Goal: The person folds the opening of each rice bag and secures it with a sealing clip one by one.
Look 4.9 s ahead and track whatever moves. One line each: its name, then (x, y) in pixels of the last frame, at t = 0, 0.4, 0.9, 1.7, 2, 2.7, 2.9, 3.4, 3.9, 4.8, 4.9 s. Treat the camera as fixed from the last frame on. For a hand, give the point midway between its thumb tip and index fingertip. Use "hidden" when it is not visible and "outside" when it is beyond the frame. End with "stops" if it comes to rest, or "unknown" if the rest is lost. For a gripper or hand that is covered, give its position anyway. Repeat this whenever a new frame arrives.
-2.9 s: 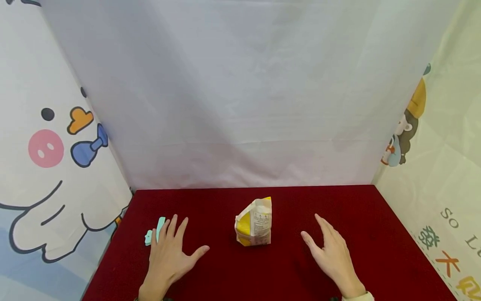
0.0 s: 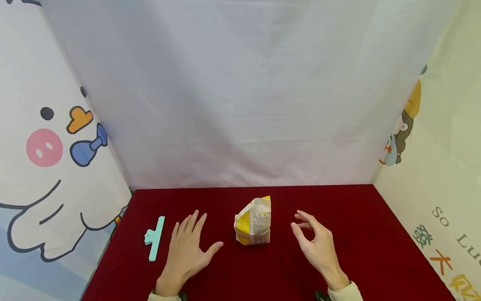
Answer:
left hand: (212, 222) (214, 222) (215, 221) (217, 221) (219, 220) (220, 220) (222, 221) (224, 222) (226, 221) stops
right hand: (288, 214) (285, 213) (283, 211) (278, 211) (278, 211) (275, 211) (273, 210) (269, 212) stops

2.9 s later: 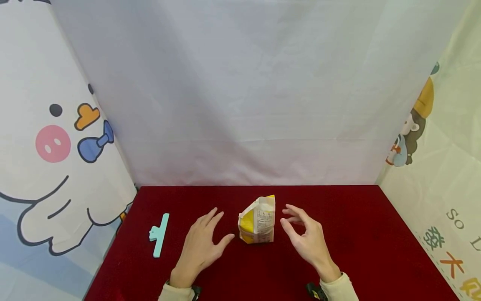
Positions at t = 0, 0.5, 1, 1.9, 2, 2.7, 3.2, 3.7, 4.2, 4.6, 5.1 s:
left hand: (226, 219) (228, 220) (230, 220) (231, 218) (232, 217) (235, 216) (237, 215) stops
right hand: (278, 210) (273, 211) (273, 210) (271, 208) (271, 208) (268, 207) (267, 206) (270, 202) (269, 200) (265, 199) (264, 197)

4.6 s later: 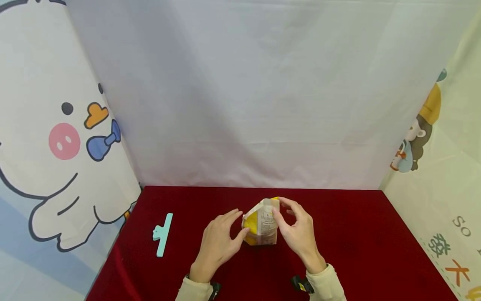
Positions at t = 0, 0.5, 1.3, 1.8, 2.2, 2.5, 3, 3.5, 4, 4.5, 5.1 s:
left hand: (242, 217) (243, 217) (247, 217) (248, 217) (248, 216) (248, 214) (248, 209) (251, 208) (252, 206) stops
right hand: (270, 201) (269, 199) (262, 198) (260, 195) (257, 197) stops

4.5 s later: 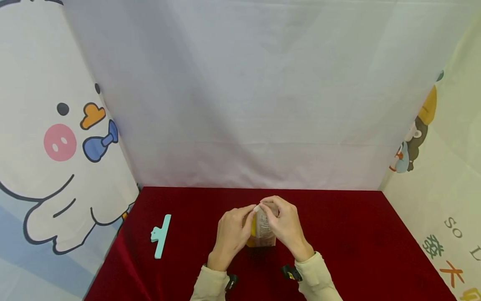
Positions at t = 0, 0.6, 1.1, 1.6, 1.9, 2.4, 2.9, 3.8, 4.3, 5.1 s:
left hand: (252, 206) (253, 205) (254, 206) (254, 208) (254, 207) (253, 207) (251, 208) (250, 212) (248, 212) (246, 214)

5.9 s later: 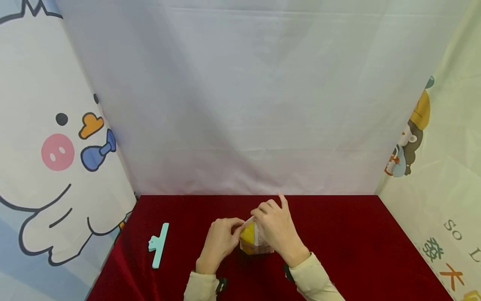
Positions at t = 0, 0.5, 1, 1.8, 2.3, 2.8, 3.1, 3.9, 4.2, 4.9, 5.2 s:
left hand: (242, 221) (243, 221) (248, 215) (250, 214) (251, 214) (250, 214) (249, 216) (246, 219) stops

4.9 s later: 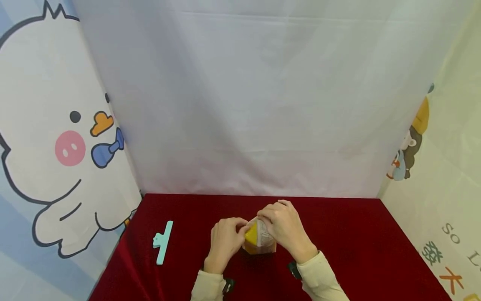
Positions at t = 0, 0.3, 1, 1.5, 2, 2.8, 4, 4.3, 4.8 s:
left hand: (247, 220) (248, 219) (252, 216) (254, 213) (254, 213) (248, 219) (246, 221) (245, 222) (243, 222)

